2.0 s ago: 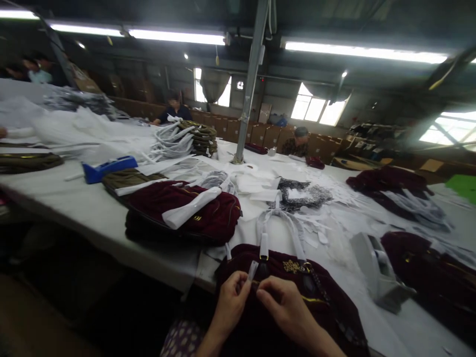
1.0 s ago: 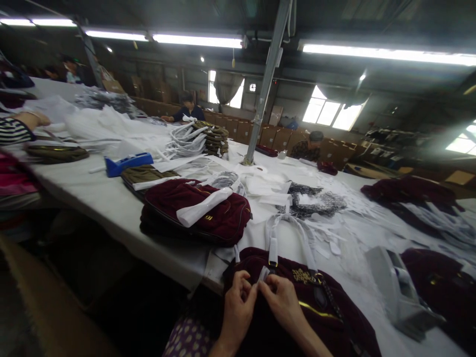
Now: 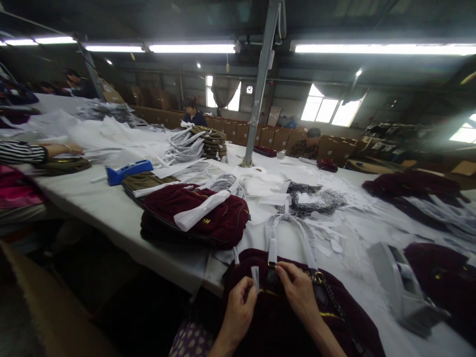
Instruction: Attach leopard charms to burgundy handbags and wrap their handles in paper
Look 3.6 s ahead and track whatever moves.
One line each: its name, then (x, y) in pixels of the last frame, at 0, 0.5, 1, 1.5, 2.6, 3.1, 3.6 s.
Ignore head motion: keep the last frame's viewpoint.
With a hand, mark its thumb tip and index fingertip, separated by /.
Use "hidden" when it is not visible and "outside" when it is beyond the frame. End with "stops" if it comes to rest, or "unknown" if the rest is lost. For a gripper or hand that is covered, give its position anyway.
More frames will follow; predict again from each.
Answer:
small white paper sleeve: (255, 277) (256, 276) (262, 282) (266, 278) (265, 276) (265, 269) (265, 262)
left hand: (256, 285)/(259, 294) (256, 288)/(260, 292) (255, 286)/(260, 294) (258, 297)/(264, 290) (260, 291)/(256, 281) unknown
right hand: (277, 272)/(274, 271) (263, 289)/(260, 275) (262, 286)/(259, 284) (263, 281)/(265, 286) (268, 284)/(267, 280) (317, 297)/(311, 285) (335, 307)/(332, 306)

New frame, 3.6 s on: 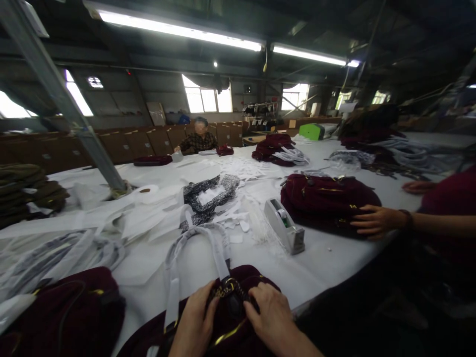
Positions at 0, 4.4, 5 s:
leopard print charm: (220, 291) (224, 330) (231, 320)
left hand: (215, 296)/(216, 283) (291, 331)/(296, 349) (243, 316)/(239, 310)
right hand: (251, 304)/(250, 303) (295, 342)/(285, 333) (265, 301)/(266, 313)

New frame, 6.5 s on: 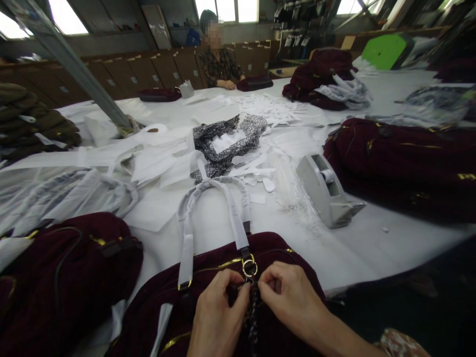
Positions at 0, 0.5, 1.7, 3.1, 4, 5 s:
leopard print charm: (244, 302) (245, 313) (246, 313) (248, 321) (250, 322) (258, 319)
left hand: (247, 283)/(243, 287) (251, 287)/(248, 281) (252, 290)/(248, 284) (253, 296)/(250, 289) (257, 299)/(253, 297) (257, 301)/(259, 286)
right hand: (268, 281)/(264, 292) (264, 282)/(261, 294) (267, 289)/(264, 300) (265, 295)/(263, 311) (262, 292)/(259, 303) (258, 289)/(254, 286)

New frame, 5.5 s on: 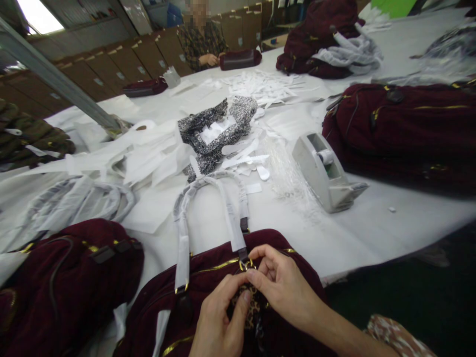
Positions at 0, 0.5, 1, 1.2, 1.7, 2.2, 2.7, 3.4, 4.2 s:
leopard print charm: (249, 307) (241, 301) (232, 297) (232, 302) (233, 304) (241, 311) (240, 308) (245, 308) (253, 304)
left hand: (252, 292)/(257, 277) (253, 285)/(249, 280) (243, 277)/(241, 273) (242, 277)/(242, 275) (239, 277)/(244, 270) (245, 287)/(246, 278) (244, 277)/(235, 291) (240, 282)/(243, 289) (252, 281)/(248, 272)
right hand: (252, 273)/(248, 260) (255, 263)/(249, 272) (255, 265)/(250, 263) (255, 270)/(248, 278) (255, 281)/(247, 291) (254, 281)/(246, 288) (253, 279)/(245, 286) (251, 286)/(244, 287) (262, 266)/(253, 271)

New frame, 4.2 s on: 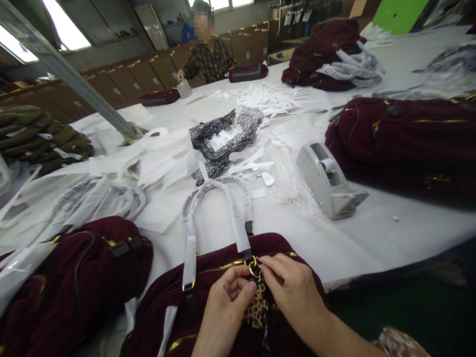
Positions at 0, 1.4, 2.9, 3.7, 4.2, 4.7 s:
leopard print charm: (257, 303) (250, 299) (256, 292) (261, 300) (259, 310) (256, 311)
left hand: (256, 281)/(252, 273) (229, 272)/(229, 280) (248, 275)/(251, 265) (258, 269)/(247, 274) (251, 281)/(247, 274) (240, 277)/(243, 282)
right hand: (266, 267)/(258, 271) (248, 269)/(244, 272) (265, 269)/(272, 273) (253, 271)/(264, 283) (255, 273)/(268, 282) (248, 266)/(261, 279)

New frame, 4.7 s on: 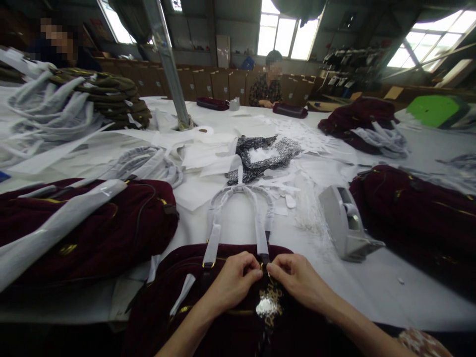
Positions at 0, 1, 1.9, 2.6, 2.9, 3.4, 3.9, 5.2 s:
leopard print charm: (269, 303) (261, 298) (261, 295) (257, 294) (259, 295) (256, 295) (250, 289) (282, 333)
left hand: (260, 271)/(260, 277) (253, 253)/(252, 251) (258, 262)/(261, 266) (259, 264)/(261, 269) (258, 265)/(259, 271) (257, 266)/(258, 273) (241, 248)/(249, 246) (259, 300)/(258, 294)
right hand: (271, 263)/(277, 280) (274, 245)/(267, 238) (260, 259)/(264, 261) (263, 265)/(261, 268) (263, 261)/(264, 269) (262, 265)/(262, 273) (288, 265)/(282, 262) (286, 329)/(282, 333)

